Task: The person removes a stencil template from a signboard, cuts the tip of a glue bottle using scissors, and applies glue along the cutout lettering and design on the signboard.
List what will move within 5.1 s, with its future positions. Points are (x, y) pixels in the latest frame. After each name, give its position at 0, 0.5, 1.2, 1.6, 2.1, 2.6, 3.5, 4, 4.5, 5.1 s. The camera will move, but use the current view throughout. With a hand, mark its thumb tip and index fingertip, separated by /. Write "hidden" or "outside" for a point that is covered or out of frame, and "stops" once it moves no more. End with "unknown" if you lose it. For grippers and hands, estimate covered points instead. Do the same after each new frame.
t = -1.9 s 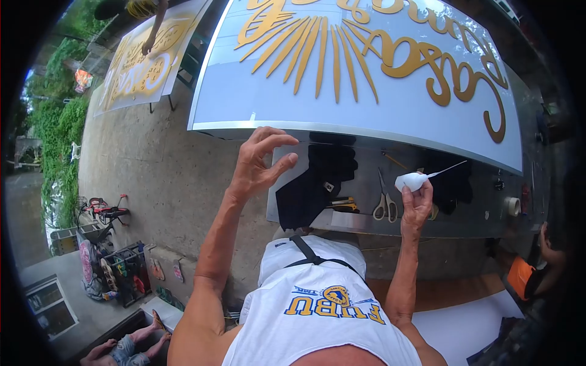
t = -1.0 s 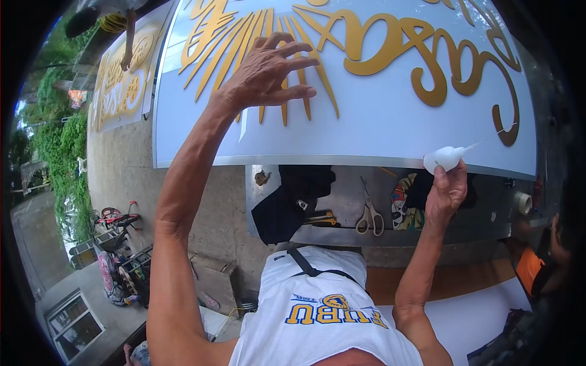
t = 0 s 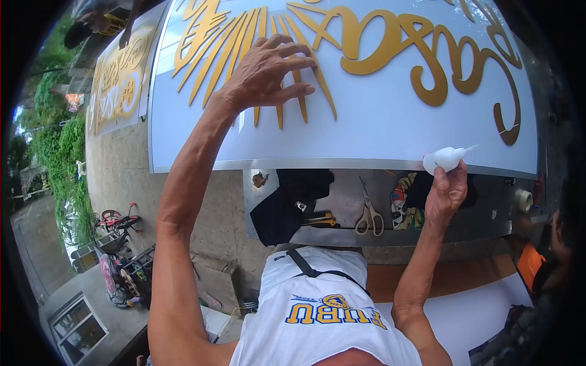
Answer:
white glue bottle with long thin nozzle: (442, 161) (417, 119) (412, 118) (412, 118) (412, 118) (412, 118) (412, 118) (412, 118) (416, 118) (402, 146)
left hand: (311, 89)/(312, 66) (275, 44)/(280, 36) (289, 50)/(297, 45) (289, 50)/(297, 47) (270, 42)/(301, 46) (272, 42)/(301, 48) (269, 40)/(292, 36) (258, 84)/(256, 62) (283, 76)/(286, 58) (281, 82)/(279, 58)
right hand: (438, 170)/(448, 153) (406, 128)/(422, 119) (336, 123)/(343, 115) (336, 119)/(342, 114) (334, 118)/(341, 114) (334, 118)/(339, 116) (337, 122)/(344, 119) (405, 129)/(433, 115) (404, 125)/(421, 117) (396, 154)/(406, 139)

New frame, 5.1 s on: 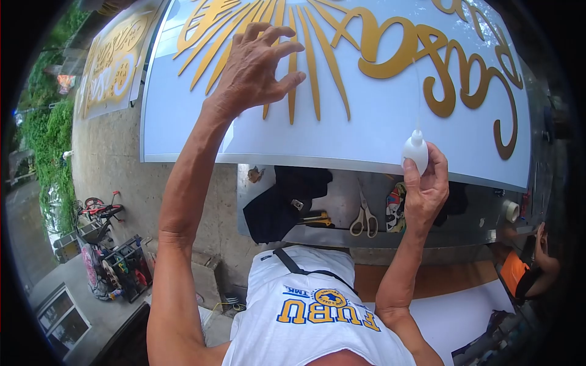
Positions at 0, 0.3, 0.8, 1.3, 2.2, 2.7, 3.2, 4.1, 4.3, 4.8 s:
white glue bottle with long thin nozzle: (416, 154) (403, 150) (398, 144) (381, 124) (373, 114) (368, 108) (369, 104) (370, 96) stops
left hand: (298, 76)/(299, 50) (306, 73)/(307, 50) (306, 73)/(308, 49) (308, 75)/(308, 50) stops
right hand: (409, 161)/(418, 147) (400, 158)/(410, 145) (394, 151)/(405, 136) (377, 131)/(387, 116) unknown

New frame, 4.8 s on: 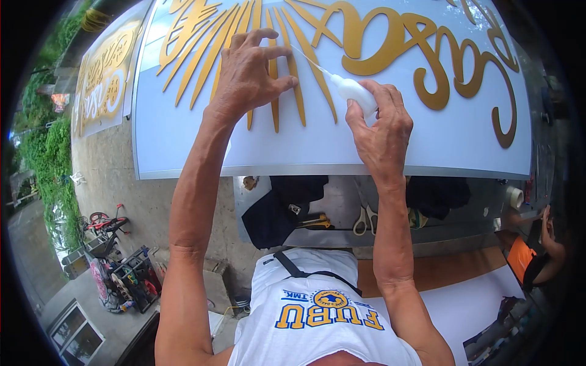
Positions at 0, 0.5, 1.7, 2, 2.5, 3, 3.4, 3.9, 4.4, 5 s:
white glue bottle with long thin nozzle: (354, 97) (354, 96) (363, 120) (363, 128) (371, 146) (374, 161) (375, 169) (378, 182) (379, 186) (389, 186)
right hand: (354, 105)/(365, 85) (355, 106)/(364, 85) (364, 128)/(372, 109) (366, 137)/(372, 118) (369, 153)/(375, 134) (374, 169)/(379, 148) (375, 178)/(380, 158) (377, 189)/(384, 170) (377, 194)/(385, 175) (386, 195)/(392, 178)

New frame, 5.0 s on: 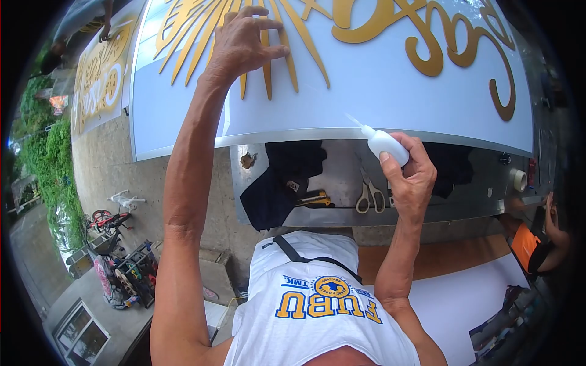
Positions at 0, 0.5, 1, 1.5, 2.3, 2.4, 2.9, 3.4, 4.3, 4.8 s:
white glue bottle with long thin nozzle: (387, 147) (396, 149) (391, 146) (402, 149) (423, 155) (423, 154) (423, 150) (435, 140) (361, 195) (345, 211)
left hand: (286, 52)/(276, 25) (287, 72)/(276, 26) (287, 75)/(278, 28) (285, 73)/(277, 26) (244, 35)/(277, 25) (245, 35)/(278, 24) (252, 30)/(262, 19) (270, 78)/(261, 57) (271, 235)/(270, 227) (248, 231)/(247, 220)
right hand: (384, 156)/(390, 139) (395, 155)/(398, 141) (390, 152)/(393, 138) (403, 156)/(405, 139) (426, 162)/(429, 142) (426, 162)/(429, 142) (426, 159)/(429, 139) (435, 151)/(442, 133) (360, 209)/(370, 185) (344, 223)/(356, 202)

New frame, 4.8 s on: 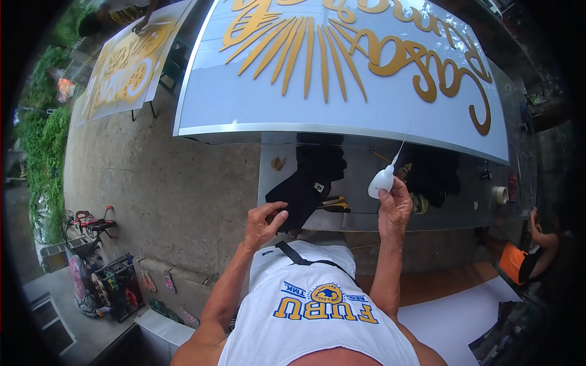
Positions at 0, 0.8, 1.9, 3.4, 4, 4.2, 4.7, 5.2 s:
white glue bottle with long thin nozzle: (382, 183) (399, 155) (341, 223) (423, 167) (425, 165) (419, 168) stops
left hand: (287, 214)/(285, 206) (290, 181)/(289, 171) unknown
right hand: (382, 192)/(389, 177) (400, 163)/(405, 149) (336, 236)/(351, 220) (421, 175)/(429, 162) (423, 172)/(430, 160) (417, 177)/(425, 164) (416, 176)/(422, 162) (413, 177)/(420, 163)

